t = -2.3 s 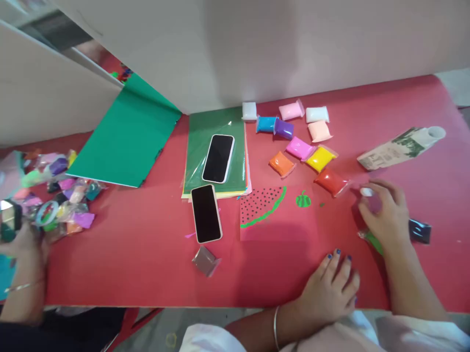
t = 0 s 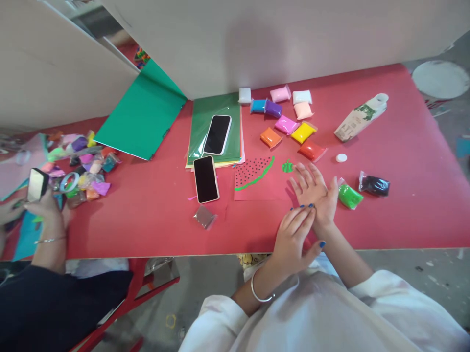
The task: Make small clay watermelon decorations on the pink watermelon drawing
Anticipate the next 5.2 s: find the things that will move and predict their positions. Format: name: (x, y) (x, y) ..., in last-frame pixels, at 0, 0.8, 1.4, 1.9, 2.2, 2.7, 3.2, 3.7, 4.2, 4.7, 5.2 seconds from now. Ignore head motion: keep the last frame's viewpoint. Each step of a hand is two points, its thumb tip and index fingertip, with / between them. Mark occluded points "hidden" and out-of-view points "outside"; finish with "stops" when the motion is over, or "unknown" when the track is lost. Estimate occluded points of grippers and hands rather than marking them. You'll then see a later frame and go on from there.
small green clay piece: hidden hidden (311, 214) (300, 214) (297, 218) hidden hidden hidden hidden hidden hidden
left hand: (326, 246)/(316, 211) (325, 255)/(317, 217) (326, 257)/(311, 216) (298, 228)/(301, 211) (302, 223)/(301, 214) (280, 237)/(279, 219) (279, 238)/(271, 216) (279, 240)/(274, 219) (278, 234)/(274, 214) (280, 232)/(275, 212) (282, 233)/(277, 213)
right hand: (335, 176)/(310, 166) (345, 181)/(324, 171) (339, 182)/(319, 170) (317, 178)/(292, 174) (307, 182)/(285, 183) (340, 181)/(324, 179) (338, 184)/(324, 183) (327, 193)/(318, 194) (316, 197)/(310, 198) (309, 201)/(307, 200) (306, 200)/(304, 199)

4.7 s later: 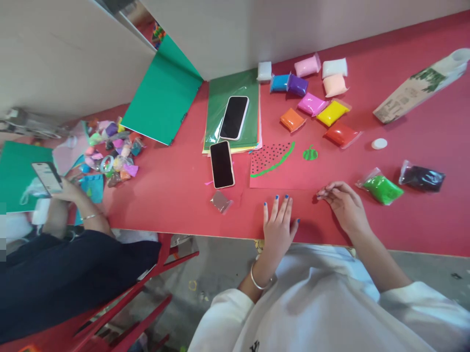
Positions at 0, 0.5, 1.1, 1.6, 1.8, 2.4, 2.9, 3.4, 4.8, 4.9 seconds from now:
small green clay piece: hidden hidden hidden hidden hidden hidden hidden hidden (292, 193) (302, 178)
left hand: (295, 221)/(291, 201) (298, 222)/(293, 201) (301, 226)/(299, 203) (306, 230)/(302, 204) (305, 241)/(300, 214) (293, 237)/(300, 222) (302, 229)/(304, 208) (301, 224)/(303, 205) (275, 215)/(276, 198) (284, 210)/(288, 193)
right hand: (332, 191)/(330, 190) (328, 190)/(326, 189) (327, 190)/(325, 189) (327, 190)/(325, 190) (328, 190)/(325, 190) (321, 195)/(317, 195) (315, 199)/(310, 201) (312, 203)/(308, 203) (299, 194)/(298, 194) (308, 180)/(309, 181)

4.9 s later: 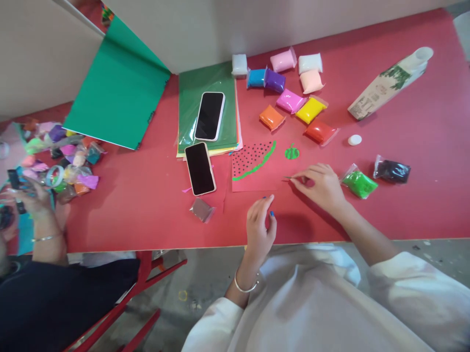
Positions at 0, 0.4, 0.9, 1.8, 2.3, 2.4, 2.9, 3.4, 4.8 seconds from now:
small green clay piece: (286, 180) (287, 174) (277, 169) stops
left hand: (270, 214)/(273, 197) (288, 198)/(288, 181) (282, 195)/(281, 179) (281, 187)/(275, 171) stops
right hand: (293, 181)/(294, 182) (294, 175)/(294, 176) (283, 169)/(283, 170) (284, 168)/(280, 168) (291, 176)/(284, 163) (290, 180)/(283, 165) (291, 178)/(283, 166) stops

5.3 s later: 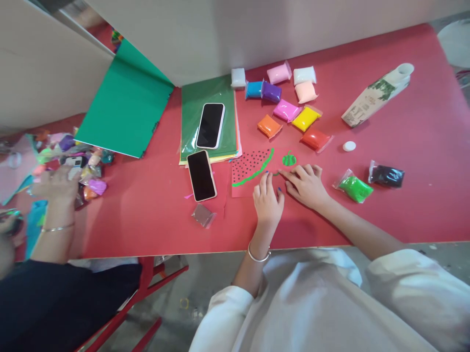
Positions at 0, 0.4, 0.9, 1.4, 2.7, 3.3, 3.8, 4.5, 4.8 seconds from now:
right hand: (288, 181)/(281, 171) (287, 183)/(281, 172) (289, 182)/(281, 172) (289, 185)/(280, 175) (290, 184)/(282, 170) (288, 185)/(277, 173) (287, 184)/(277, 174) (324, 155)/(325, 153) (327, 147)/(331, 153)

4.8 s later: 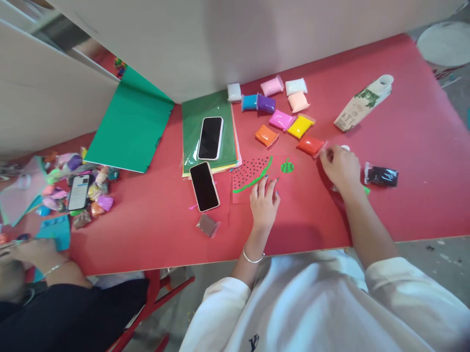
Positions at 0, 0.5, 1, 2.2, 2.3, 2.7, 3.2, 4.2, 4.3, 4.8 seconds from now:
red clay packet: (311, 146) (312, 146) (286, 209) (274, 221) (274, 221) (274, 218) (273, 214) (255, 209) (255, 209) (259, 209)
left hand: (274, 194)/(275, 180) (273, 194)/(278, 180) (291, 229)/(290, 225) (280, 235)/(278, 235) (283, 235)/(278, 234) (281, 229)/(280, 227) (266, 224)/(271, 217) (262, 222)/(260, 227) (262, 222)/(260, 227) (260, 223)/(263, 224)
right hand: (322, 152)/(328, 157) (324, 147)/(322, 152) (291, 218)/(304, 227) (276, 227)/(285, 236) (276, 226)/(284, 236) (274, 223)/(282, 231) (274, 222)/(274, 227) (264, 220)/(272, 227) (264, 220)/(271, 227) (269, 222)/(274, 231)

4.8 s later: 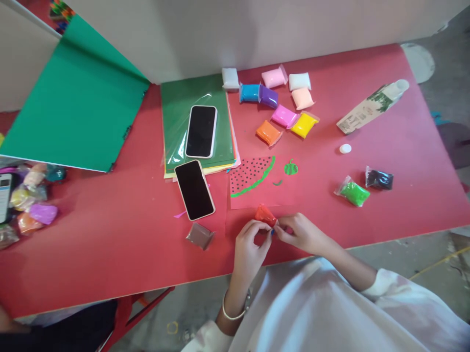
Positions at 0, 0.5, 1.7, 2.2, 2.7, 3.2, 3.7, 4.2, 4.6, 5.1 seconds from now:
red clay packet: (266, 216) (273, 216) (272, 230) (270, 229) (274, 227) (278, 227) (298, 239) (295, 234) (307, 209) (295, 208)
left hand: (267, 232)/(271, 233) (269, 235)/(275, 239) (273, 236)/(274, 232) (270, 233)/(270, 226) (270, 231)/(273, 226) (269, 234)/(276, 233) (282, 249)/(288, 243) (281, 247)/(288, 242) (258, 231)/(264, 218) (252, 223)/(253, 218)
right hand: (276, 230)/(282, 239) (283, 236)/(289, 244) (277, 233)/(269, 222) (275, 229)/(267, 219) (281, 225)/(272, 216) (286, 227)/(275, 218) (301, 236)/(293, 222) (299, 229)/(289, 216) (297, 218)/(300, 191) (285, 217)/(285, 199)

